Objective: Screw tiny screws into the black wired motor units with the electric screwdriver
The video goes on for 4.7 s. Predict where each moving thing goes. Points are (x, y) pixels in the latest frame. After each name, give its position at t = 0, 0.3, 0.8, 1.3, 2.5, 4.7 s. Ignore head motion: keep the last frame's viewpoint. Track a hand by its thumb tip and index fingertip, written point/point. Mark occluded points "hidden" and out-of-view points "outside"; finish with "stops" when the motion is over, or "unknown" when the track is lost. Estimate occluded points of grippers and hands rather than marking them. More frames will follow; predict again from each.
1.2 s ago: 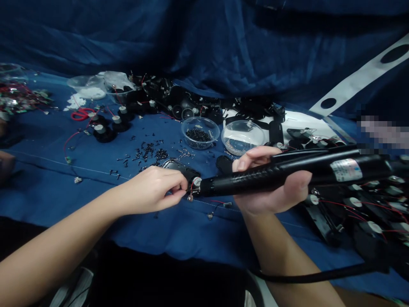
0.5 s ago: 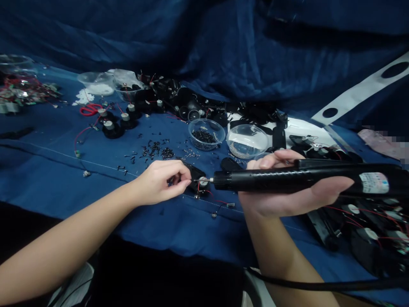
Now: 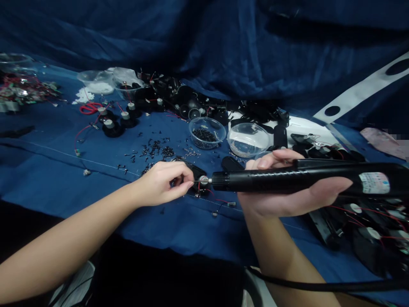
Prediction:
black electric screwdriver: (310, 179) (310, 179) (303, 181) (295, 186) (238, 124) (235, 130)
left hand: (191, 182)/(190, 185) (190, 181)/(189, 184) (189, 186)/(188, 188) (194, 182)/(185, 184) (195, 176)/(189, 179) (196, 195)/(191, 180)
right hand: (356, 173)/(274, 156) (348, 175)/(275, 157) (326, 173)/(261, 157) (294, 183)/(245, 156) (205, 126)/(207, 137) (204, 142)/(205, 138)

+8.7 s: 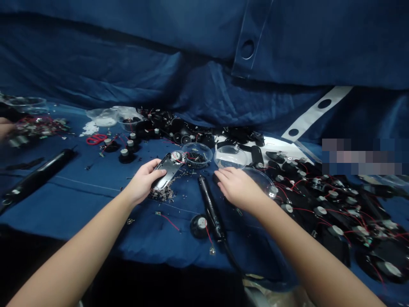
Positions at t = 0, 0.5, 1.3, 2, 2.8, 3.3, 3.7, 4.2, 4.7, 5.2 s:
long black housing with wired motor: (167, 171) (165, 169) (192, 189) (298, 197) (366, 147) (376, 183) (368, 194) (335, 197) (338, 207) (331, 213)
long black housing with wired motor: (226, 181) (228, 177) (256, 207) (351, 221) (394, 169) (399, 195) (393, 206) (364, 206) (362, 212) (359, 221)
left hand: (170, 172)/(166, 168) (167, 172)/(165, 166) (202, 202)/(196, 185) (213, 218)/(213, 216) (199, 189)/(199, 189) (264, 224)/(267, 214) (294, 237)/(298, 224) (287, 232)/(294, 215) (289, 221)/(292, 222) (291, 222)/(294, 226)
right hand: (219, 184)/(212, 175) (227, 173)/(224, 169) (237, 206)/(241, 197) (311, 224)/(307, 220) (378, 179)/(382, 180) (400, 208)/(400, 208) (379, 214)/(389, 220) (348, 210)/(362, 219) (352, 220)/(361, 223) (340, 226)/(348, 230)

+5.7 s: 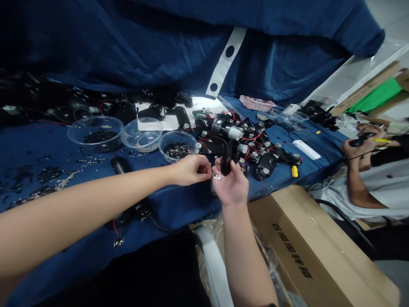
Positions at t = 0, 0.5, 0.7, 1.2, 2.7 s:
left hand: (208, 177)/(209, 177) (210, 181)/(216, 177) (212, 178)/(214, 178) (205, 179)/(201, 178) (203, 173)/(200, 176)
right hand: (229, 160)/(232, 160) (227, 161)/(229, 161) (227, 162)/(227, 162) (231, 162)/(234, 166) (225, 164)/(229, 169)

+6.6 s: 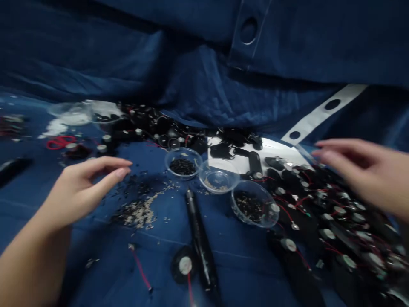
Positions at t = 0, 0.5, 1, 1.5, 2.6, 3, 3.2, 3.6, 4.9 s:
black electric screwdriver: (201, 240) (197, 240) (268, 208) (230, 192) (256, 192) (273, 209) (267, 212) (255, 213) (254, 206)
round black motor unit with red wire: (184, 266) (184, 266) (179, 266) (179, 233) (186, 210) stops
left hand: (127, 173)/(128, 169) (117, 163)/(121, 162) (171, 278)/(181, 250) (179, 241)/(188, 234) (154, 216)/(158, 219) (156, 214)/(156, 222) (162, 208)/(162, 212) (167, 209)/(169, 209) (180, 210)/(181, 213)

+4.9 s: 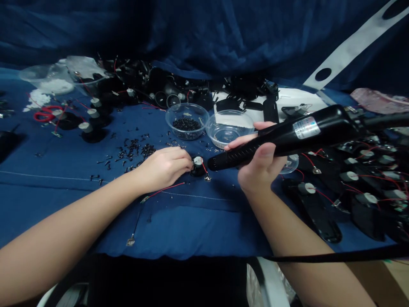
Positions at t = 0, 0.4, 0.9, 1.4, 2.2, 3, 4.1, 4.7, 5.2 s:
black electric screwdriver: (284, 139) (283, 139) (281, 135) stops
left hand: (191, 166)/(191, 170) (188, 166)/(191, 171) (192, 167)/(193, 172) (193, 170)/(192, 172) (192, 169)/(192, 173) (192, 169)/(192, 172) (191, 168)/(192, 171) (192, 170)/(193, 172) (171, 164)/(175, 163)

